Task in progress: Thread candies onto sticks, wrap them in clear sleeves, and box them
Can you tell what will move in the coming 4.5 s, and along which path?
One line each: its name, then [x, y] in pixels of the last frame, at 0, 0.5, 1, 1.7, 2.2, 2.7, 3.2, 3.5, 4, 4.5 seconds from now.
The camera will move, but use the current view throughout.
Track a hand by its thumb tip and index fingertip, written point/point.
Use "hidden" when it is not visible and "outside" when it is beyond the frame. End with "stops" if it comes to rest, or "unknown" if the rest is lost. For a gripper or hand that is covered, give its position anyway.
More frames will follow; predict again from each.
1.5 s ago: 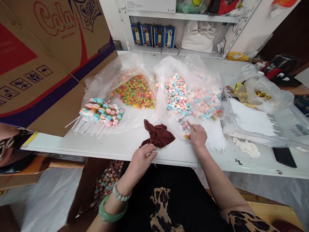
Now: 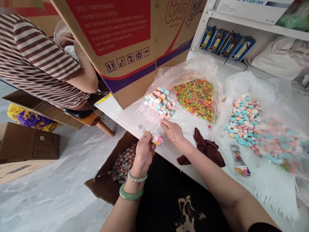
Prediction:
clear printed sleeve: [151, 135] [158, 135] [163, 130] [170, 130] [181, 134] [179, 138] [182, 143] [187, 143] [184, 144] [183, 145]
pastel candy skewer with pink base: [167, 112] [178, 115] [199, 138] [200, 144] [191, 147] [188, 148] [185, 146] [190, 145] [186, 145] [185, 146]
left hand: [151, 133]/[151, 138] [164, 135]/[163, 136] [168, 128]/[167, 131] [174, 129]/[176, 131] [187, 136]/[187, 137] [184, 140]/[185, 140] [189, 143]/[190, 148] [200, 151]/[200, 159] [201, 157]/[196, 159] unknown
right hand: [162, 125]/[160, 129] [187, 128]/[186, 128] [218, 156]/[216, 157] [218, 164]/[215, 167] [205, 165]/[203, 168] [200, 167]/[200, 170] [200, 164]/[194, 164] [196, 157]/[196, 162] [196, 156]/[189, 150] [193, 161]/[188, 152]

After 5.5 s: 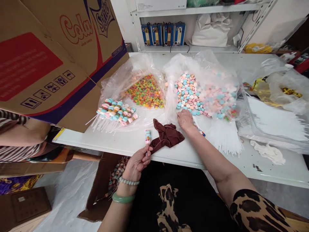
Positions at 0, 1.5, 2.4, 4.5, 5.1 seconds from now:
clear printed sleeve: [148, 137] [163, 166] [140, 162] hidden hidden
pastel candy skewer with pink base: [148, 139] [163, 166] [140, 162] hidden hidden
bunch of gold twist ties: hidden hidden hidden outside [215, 101]
left hand: [149, 143]/[151, 149] [148, 174]/[150, 174] [138, 145]/[151, 153] unknown
right hand: [179, 115]/[177, 117] [153, 169]/[151, 171] [145, 148]/[148, 147] outside [216, 101]/[217, 99]

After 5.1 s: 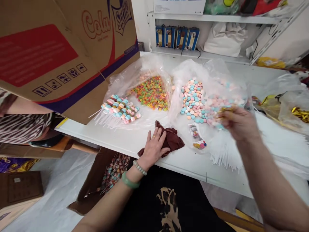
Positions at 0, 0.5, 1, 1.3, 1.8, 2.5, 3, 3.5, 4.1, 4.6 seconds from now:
dark brown cloth: [168, 139] [168, 142] [168, 143] [168, 143] [171, 142] [171, 142] [170, 143] [171, 143] [159, 147] [159, 147]
bunch of gold twist ties: [224, 114] [189, 125] [180, 123] [185, 124] stops
clear printed sleeve: hidden hidden hidden hidden hidden hidden [197, 135] [209, 134] [142, 138] [110, 141]
left hand: [168, 148]/[166, 133] [166, 143]/[165, 134] [171, 147]/[173, 138] [160, 139]/[162, 136] [163, 140]/[166, 139] [165, 140]/[168, 140] [162, 141]/[164, 141] [168, 142]/[170, 142] [146, 134]/[145, 138] [112, 138]/[114, 141]
right hand: [224, 114]/[225, 111] [188, 125]/[189, 127] [179, 124]/[179, 125] [189, 126]/[185, 122] [189, 121]/[186, 120] [191, 127]/[188, 130] [197, 134]/[200, 132] [212, 126]/[210, 128] [147, 139]/[150, 138] [126, 131]/[124, 132]

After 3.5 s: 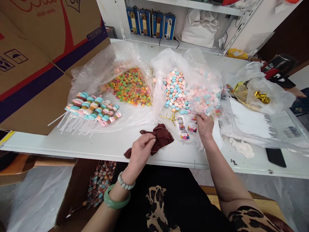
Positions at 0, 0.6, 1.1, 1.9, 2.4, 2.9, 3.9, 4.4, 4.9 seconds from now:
dark brown cloth: [158, 139] [146, 145] stops
clear printed sleeve: [193, 124] [124, 139] [84, 150] [88, 146] [90, 139] [90, 143] [97, 134] [93, 139] [94, 138]
pastel candy skewer with blue base: hidden hidden [100, 117] [110, 115] [124, 118] [111, 97] [117, 97] [112, 102] [116, 94]
left hand: [155, 139]/[157, 138] [128, 135]/[128, 139] [85, 146]/[89, 149] [92, 143]/[92, 145] [96, 138]/[93, 138] [96, 139]/[90, 139] [103, 134]/[100, 129] [103, 129]/[106, 134] [105, 129]/[107, 134]
right hand: [196, 116]/[193, 118] [130, 140]/[134, 138] [104, 135]/[102, 136] [124, 121]/[124, 121] [138, 125]/[142, 126] [119, 103]/[121, 105] [126, 108]/[127, 108] [117, 109]/[121, 112] [121, 104]/[124, 105]

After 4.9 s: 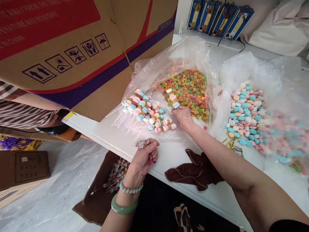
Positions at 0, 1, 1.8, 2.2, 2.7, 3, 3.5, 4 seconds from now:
clear printed sleeve: [145, 148] [148, 154] [167, 169] [156, 169] [158, 173] [158, 174] [169, 169] [167, 168]
pastel candy skewer with blue base: [172, 99] hidden [176, 142] [184, 155] [185, 171] [185, 170] [178, 174] [178, 172]
left hand: [159, 142]/[157, 146] [164, 149]/[159, 152] [181, 162]/[177, 154] [171, 160]/[167, 156] [170, 159]/[168, 152] [173, 160]/[169, 152] [176, 159]/[173, 150] [173, 156]/[171, 156]

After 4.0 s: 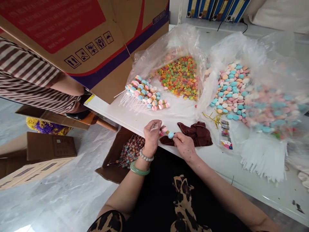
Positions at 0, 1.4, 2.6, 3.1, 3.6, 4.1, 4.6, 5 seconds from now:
clear printed sleeve: [158, 130] [169, 132] [159, 129] [163, 128] [147, 117] [145, 118] [139, 116] [143, 118]
pastel candy skewer with blue base: [166, 131] [171, 122] [176, 115] [171, 116] [178, 117] [170, 126] [164, 129] [169, 126]
left hand: [163, 120]/[162, 122] [163, 122]/[166, 123] [164, 123]/[163, 127] [169, 127]/[170, 130] [151, 116]/[152, 120] [150, 116]/[153, 119] [147, 117]/[146, 119] [150, 117]/[152, 119]
right hand: [175, 137]/[174, 140] [175, 133]/[178, 135] [171, 132]/[177, 129] [170, 129]/[176, 130] [184, 130]/[183, 132] [180, 138]/[176, 138] [176, 140]/[176, 143] [177, 137]/[178, 141]

